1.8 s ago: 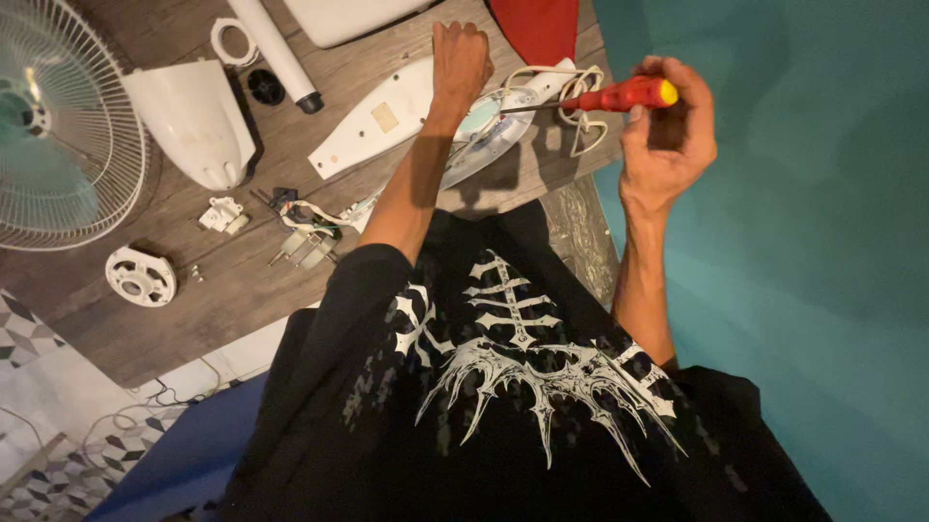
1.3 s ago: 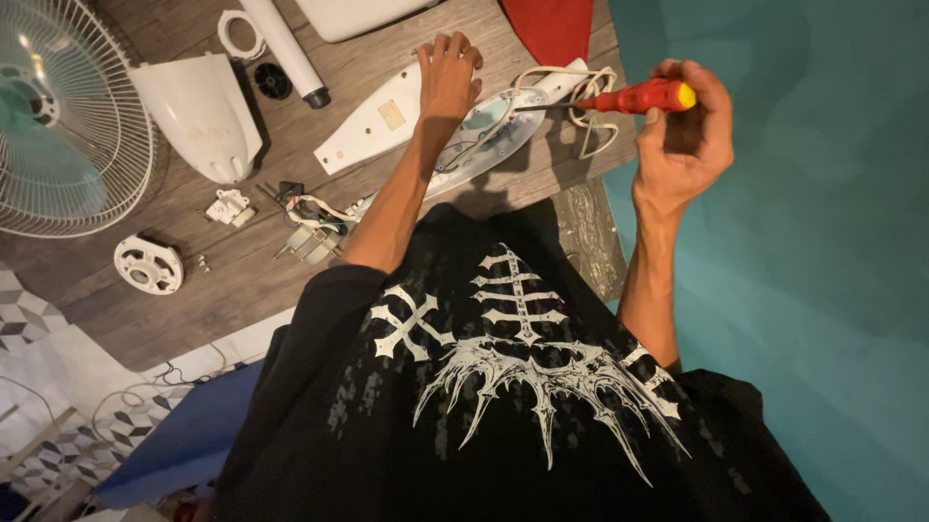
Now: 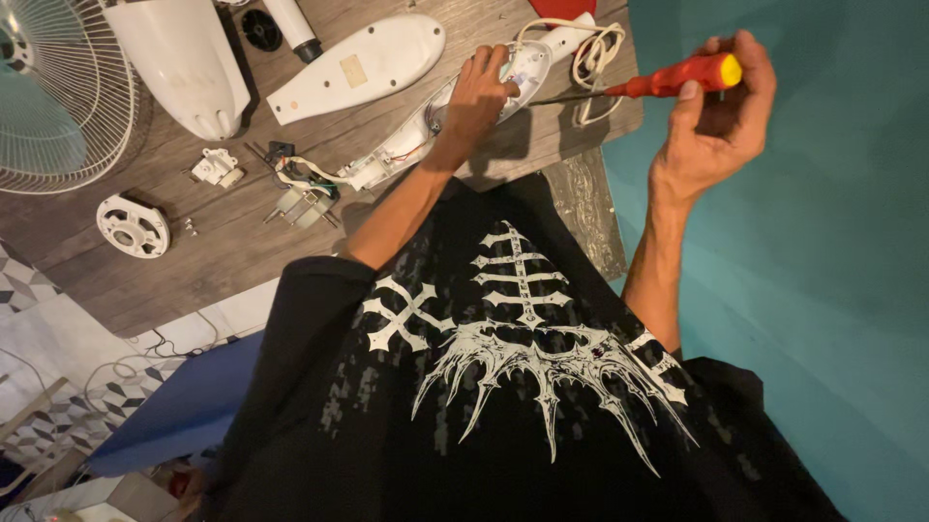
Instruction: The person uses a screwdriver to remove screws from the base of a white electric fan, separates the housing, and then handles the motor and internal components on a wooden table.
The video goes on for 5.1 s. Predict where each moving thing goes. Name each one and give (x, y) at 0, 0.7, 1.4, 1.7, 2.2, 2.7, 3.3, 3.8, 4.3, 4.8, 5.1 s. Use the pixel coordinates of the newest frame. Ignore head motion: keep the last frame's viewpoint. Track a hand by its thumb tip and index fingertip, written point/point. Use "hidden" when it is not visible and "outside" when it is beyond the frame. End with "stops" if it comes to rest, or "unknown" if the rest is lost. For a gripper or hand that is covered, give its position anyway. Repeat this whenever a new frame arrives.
red and yellow screwdriver: (656, 84) (610, 94) (601, 90) (609, 80) (639, 69) (566, 136) (563, 137) (572, 131) (524, 122) (520, 144) (526, 141)
open white fan column housing: (462, 104) (457, 121) (464, 132) (467, 128) (467, 128) (461, 123) (456, 120) (455, 119) (446, 120) (450, 113) (451, 108)
push-button speed switch: (490, 97) (490, 97) (490, 97) (490, 97) (490, 97) (490, 97) (480, 121) (487, 112) (478, 117) (480, 146) (492, 137)
left hand: (504, 95)/(511, 94) (502, 106)/(500, 107) (505, 111)/(500, 105) (479, 49)/(474, 45) (467, 53)/(464, 54) (475, 136)/(477, 115) (476, 128)/(475, 119) (479, 121)/(476, 111) (466, 114)/(470, 103) (460, 112)/(466, 90) (441, 103)/(446, 88)
right hand: (690, 79)/(741, 44) (646, 86)/(682, 47) (654, 74)/(692, 33) (651, 74)/(689, 33) (685, 57)/(720, 0) (515, 108)/(520, 96) (518, 111)/(521, 98) (512, 115)/(522, 96) (513, 129)/(525, 113) (512, 159)/(515, 142) (518, 148)/(521, 131)

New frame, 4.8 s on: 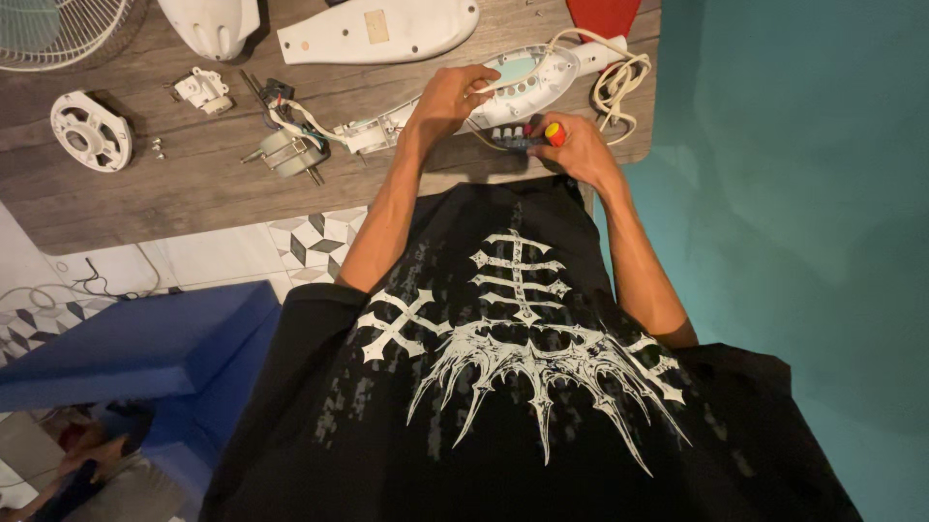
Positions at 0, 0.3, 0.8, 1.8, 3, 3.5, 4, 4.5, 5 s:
red and yellow screwdriver: (563, 142) (564, 139) (564, 123) (606, 66) outside (566, 6) (566, 6) hidden hidden
open white fan column housing: (482, 97) (486, 92) (476, 96) (479, 91) (460, 77) (405, 91) stops
push-button speed switch: (514, 136) (523, 129) (487, 136) stops
grey metal fan motor: (292, 151) (292, 151) (292, 151) (292, 151) (292, 151) (277, 142) (296, 145) (332, 139) (322, 137)
left hand: (484, 96)/(494, 74) (467, 83)/(473, 69) (412, 145)/(415, 90) (426, 99)/(432, 84) (422, 102)/(424, 86) (316, 120)/(313, 102) (378, 151)/(339, 105) (412, 165)/(391, 110) (394, 168)/(381, 115)
right hand: (530, 153)/(536, 136) (536, 143)/(542, 125) (565, 103)/(568, 96) (722, 10)/(682, 32) outside (587, 34)/(587, 22) (420, 138)/(422, 121) (411, 142)/(431, 118) (414, 157)/(436, 128)

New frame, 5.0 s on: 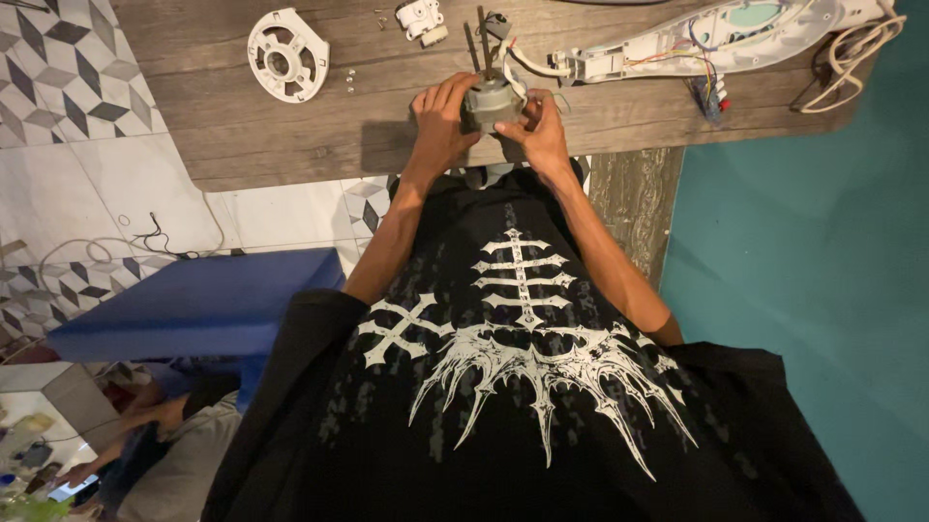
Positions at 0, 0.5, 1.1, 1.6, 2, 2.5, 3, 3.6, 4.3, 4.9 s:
grey metal fan motor: (493, 103) (495, 104) (493, 110) (494, 97) (494, 93) (492, 91) (485, 75) (524, 111) (499, 90) (504, 86)
left hand: (480, 138)/(477, 80) (480, 136)/(478, 76) (493, 150)/(477, 73) (493, 134)/(481, 64) (493, 130)/(480, 60) (493, 128)/(482, 58) (497, 113)/(467, 41) (508, 104)/(505, 126) (464, 63)/(485, 94) (433, 64)/(414, 16)
right hand: (499, 126)/(523, 95) (502, 133)/(525, 102) (502, 139)/(524, 109) (505, 131)/(523, 101) (519, 125)/(537, 89) (511, 103)/(531, 84) (536, 92)/(547, 79) (577, 90)/(570, 82) (524, 92)/(528, 66) (531, 90)/(535, 65)

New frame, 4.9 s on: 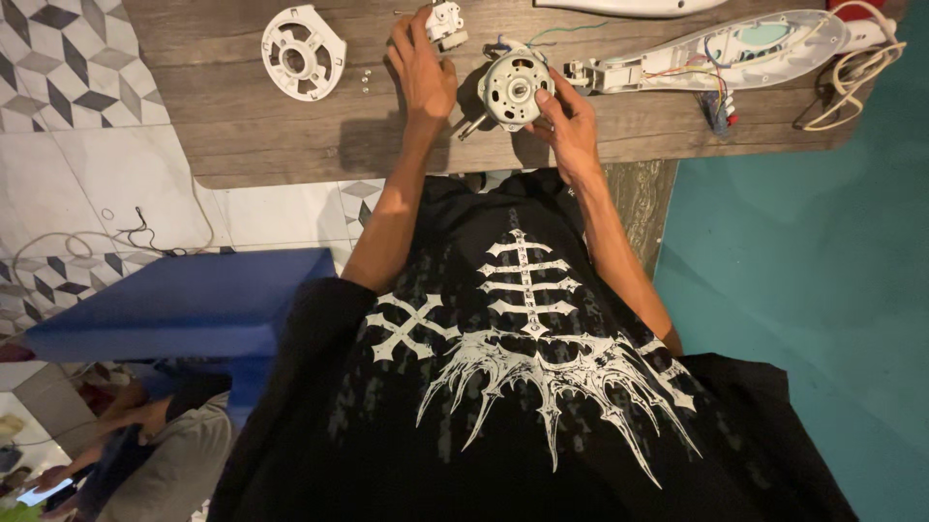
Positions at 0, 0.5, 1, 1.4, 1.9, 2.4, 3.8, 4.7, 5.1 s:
white plastic oscillation gearbox: (446, 25) (454, 35) (454, 50) (467, 49) (500, 59) (521, 87) stops
left hand: (444, 63)/(428, 14) (454, 62)/(441, 6) (472, 69)/(436, 31) (458, 57)/(458, 27) (491, 86)/(488, 29) (502, 129)/(515, 40) (492, 118)/(522, 61) (507, 125)/(527, 64) (503, 134)/(511, 47)

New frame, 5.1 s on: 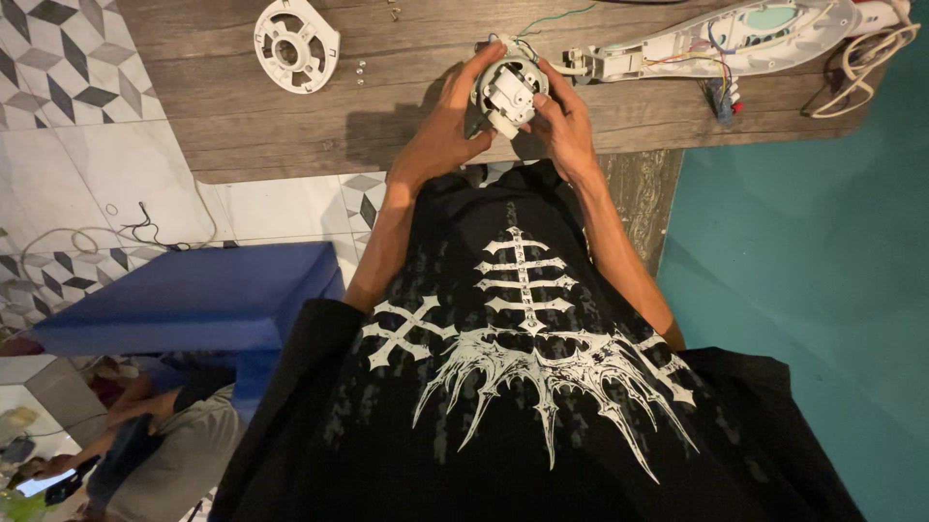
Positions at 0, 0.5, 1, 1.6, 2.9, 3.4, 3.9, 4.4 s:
white plastic oscillation gearbox: (509, 100) (513, 116) (516, 115) (517, 115) (511, 110) (523, 94) (527, 88) (528, 85)
left hand: (494, 137)/(499, 49) (512, 144)/(500, 91) (520, 141)/(492, 94) (505, 129)/(496, 91) (530, 135)/(494, 92) (536, 131)/(500, 79) (528, 126)/(520, 65) (523, 117)/(517, 63)
right hand: (537, 99)/(538, 62) (545, 97)/(535, 68) (548, 95)/(540, 66) (545, 97)/(538, 65) (536, 99)/(530, 64) (550, 78)/(540, 52) stops

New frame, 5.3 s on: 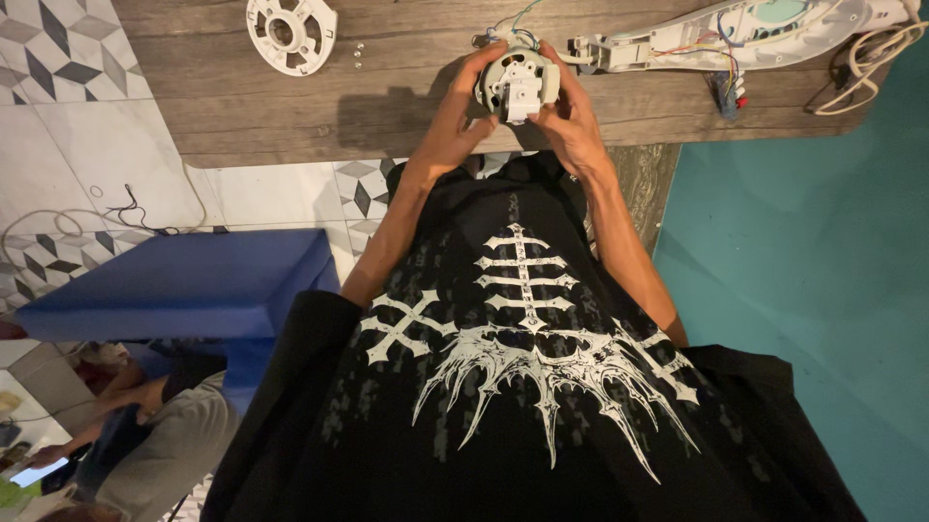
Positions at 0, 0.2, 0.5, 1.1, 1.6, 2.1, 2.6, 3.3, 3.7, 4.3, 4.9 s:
white plastic oscillation gearbox: (525, 94) (527, 96) (535, 97) (536, 91) (546, 84) (539, 88) (535, 85) (529, 81) (528, 85) (540, 77) (534, 76)
left hand: (504, 119)/(502, 49) (521, 124)/(508, 55) (529, 130)/(523, 74) (531, 126)/(523, 70) (533, 121)/(522, 76) (537, 129)/(526, 80) (544, 128)/(511, 87) (525, 123)/(510, 67) (524, 122)/(507, 71) (524, 119)/(521, 60) (528, 114)/(507, 71)
right hand: (531, 119)/(542, 48) (533, 121)/(541, 47) (545, 124)/(545, 47) (544, 119)/(546, 46) (551, 108)/(554, 43) (556, 100)/(549, 43) (552, 96)/(544, 41) (548, 93)/(538, 43) (560, 78)/(536, 45) (566, 62)/(541, 43) (568, 74)/(546, 36)

